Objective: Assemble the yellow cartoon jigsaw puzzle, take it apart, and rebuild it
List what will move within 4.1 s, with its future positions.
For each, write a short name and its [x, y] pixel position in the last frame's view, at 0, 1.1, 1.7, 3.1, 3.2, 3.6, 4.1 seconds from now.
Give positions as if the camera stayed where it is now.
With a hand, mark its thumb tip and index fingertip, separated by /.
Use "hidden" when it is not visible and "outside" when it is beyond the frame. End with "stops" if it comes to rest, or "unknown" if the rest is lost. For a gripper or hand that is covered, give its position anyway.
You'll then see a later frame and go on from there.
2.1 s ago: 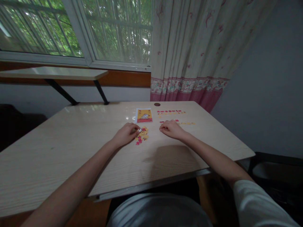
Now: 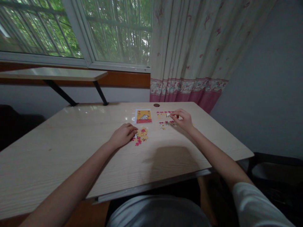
white patterned puzzle piece: [168, 115] [169, 127] stops
white patterned puzzle piece: [135, 136] [135, 136] [133, 134] [149, 134] [149, 135] [161, 120] [167, 116]
left hand: [136, 131]/[138, 131] [134, 132]/[136, 132] [136, 136]/[136, 133] [147, 134]/[145, 134] [147, 135]/[145, 134] [138, 127]/[137, 127] [132, 135]/[132, 135]
right hand: [171, 116]/[170, 116] [173, 129]/[172, 130] [172, 126]/[171, 128] [153, 136]/[153, 135] [153, 136]/[153, 135] [164, 122]/[163, 122] [171, 117]/[170, 117]

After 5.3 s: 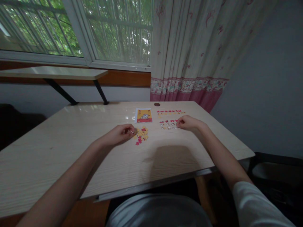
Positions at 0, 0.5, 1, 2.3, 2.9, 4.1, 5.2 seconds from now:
pink and white puzzle piece: [132, 132] [148, 133] [150, 136] [169, 117] [182, 120] stops
left hand: [135, 135]/[134, 135] [148, 136]/[147, 132] [150, 138]/[149, 134] [133, 135]/[133, 134] [133, 135]/[134, 136] [134, 139]/[131, 138] [135, 139]/[134, 138]
right hand: [179, 126]/[178, 127] [154, 135]/[153, 134] [152, 138]/[153, 137] [173, 118]/[172, 118] [183, 121]/[184, 122] [160, 136]/[158, 137] [159, 138]/[157, 139]

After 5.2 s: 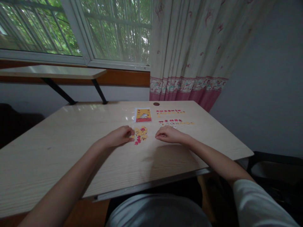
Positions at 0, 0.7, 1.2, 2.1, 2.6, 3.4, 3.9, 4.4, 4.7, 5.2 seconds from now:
yellow puzzle piece: [132, 136] [141, 131] [147, 136] [164, 119] [163, 120] [163, 116] stops
yellow puzzle piece with dark marks: hidden hidden hidden hidden hidden [131, 133] [129, 134] [136, 131] [147, 136] [148, 132]
left hand: [134, 139]/[132, 138] [144, 133]/[140, 131] [148, 137]/[144, 134] [129, 129]/[128, 130] [130, 131]/[130, 131] [132, 134]/[130, 133] [131, 134]/[130, 133] [136, 132]/[134, 132] [146, 136]/[144, 134] [146, 133]/[144, 131]
right hand: [158, 138]/[156, 139] [154, 135]/[152, 133] [149, 141]/[149, 136] [166, 123]/[165, 119] [166, 123]/[164, 119] [163, 118]/[164, 117] [164, 117]/[164, 116] [158, 128]/[157, 128] [150, 136]/[150, 135] [152, 133]/[151, 132]

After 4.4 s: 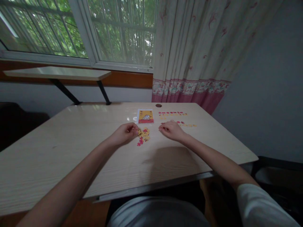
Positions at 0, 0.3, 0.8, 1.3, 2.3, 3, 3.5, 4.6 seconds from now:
yellow puzzle piece with dark marks: [140, 132] [150, 137] [152, 133] [172, 115] [177, 123] [183, 128] stops
yellow puzzle piece with red mark: hidden hidden hidden hidden hidden [137, 133] [135, 134] [144, 132]
left hand: [140, 133]/[137, 133] [150, 137]/[147, 135] [149, 135]/[147, 132] [136, 130]/[136, 131] [137, 134]/[142, 131] [137, 134]/[138, 134] [136, 135]/[134, 135] [146, 134]/[144, 133]
right hand: [161, 129]/[160, 130] [153, 138]/[153, 137] [155, 134]/[154, 134] [174, 116]/[173, 116] [178, 123]/[179, 124] [187, 130]/[186, 131] [186, 129]/[188, 130] [156, 137]/[155, 136]

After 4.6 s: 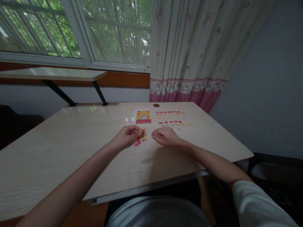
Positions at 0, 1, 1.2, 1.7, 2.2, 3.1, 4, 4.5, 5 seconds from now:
yellow puzzle piece with red mark: [141, 132] [147, 134] [151, 131] [166, 118] stops
plain yellow puzzle piece: hidden hidden hidden hidden hidden [133, 133] [133, 133] [148, 135] [148, 137]
left hand: [143, 134]/[141, 134] [148, 138]/[146, 137] [148, 136]/[146, 135] [132, 131]/[132, 132] [131, 130]/[131, 131] [133, 132]/[131, 131] [133, 136]/[133, 133] [147, 136]/[144, 134] [147, 140]/[145, 134]
right hand: [154, 137]/[153, 136] [150, 139]/[149, 134] [154, 134]/[152, 129] [167, 121]/[166, 117] [167, 122]/[166, 117] [168, 119]/[167, 118] [158, 134]/[155, 134] [151, 139]/[150, 134] [152, 139]/[149, 138]

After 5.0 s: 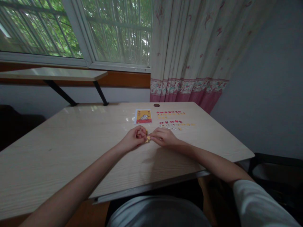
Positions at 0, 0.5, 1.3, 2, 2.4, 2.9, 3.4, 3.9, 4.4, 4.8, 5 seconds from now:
plain yellow puzzle piece: [149, 137] [153, 129] [166, 118] [185, 126] [185, 129] stops
pink puzzle piece: hidden hidden hidden [137, 131] [132, 130] [132, 130] [132, 131] [141, 132] [149, 136] stops
left hand: [147, 140]/[145, 134] [145, 132]/[143, 131] [142, 137]/[145, 132] [137, 131]/[137, 131] [133, 130]/[133, 130] [133, 130]/[132, 130] [133, 131]/[133, 131] [143, 132]/[143, 133] [150, 137]/[148, 136] [149, 136]/[147, 134] [149, 136]/[147, 133]
right hand: [152, 139]/[149, 138] [157, 131]/[155, 130] [169, 120]/[168, 120] [188, 128]/[189, 129] [189, 130]/[190, 131] [187, 130]/[187, 130] [176, 126]/[176, 127] [156, 138]/[155, 138] [152, 138]/[152, 138] [151, 138]/[150, 133] [152, 137]/[151, 133]

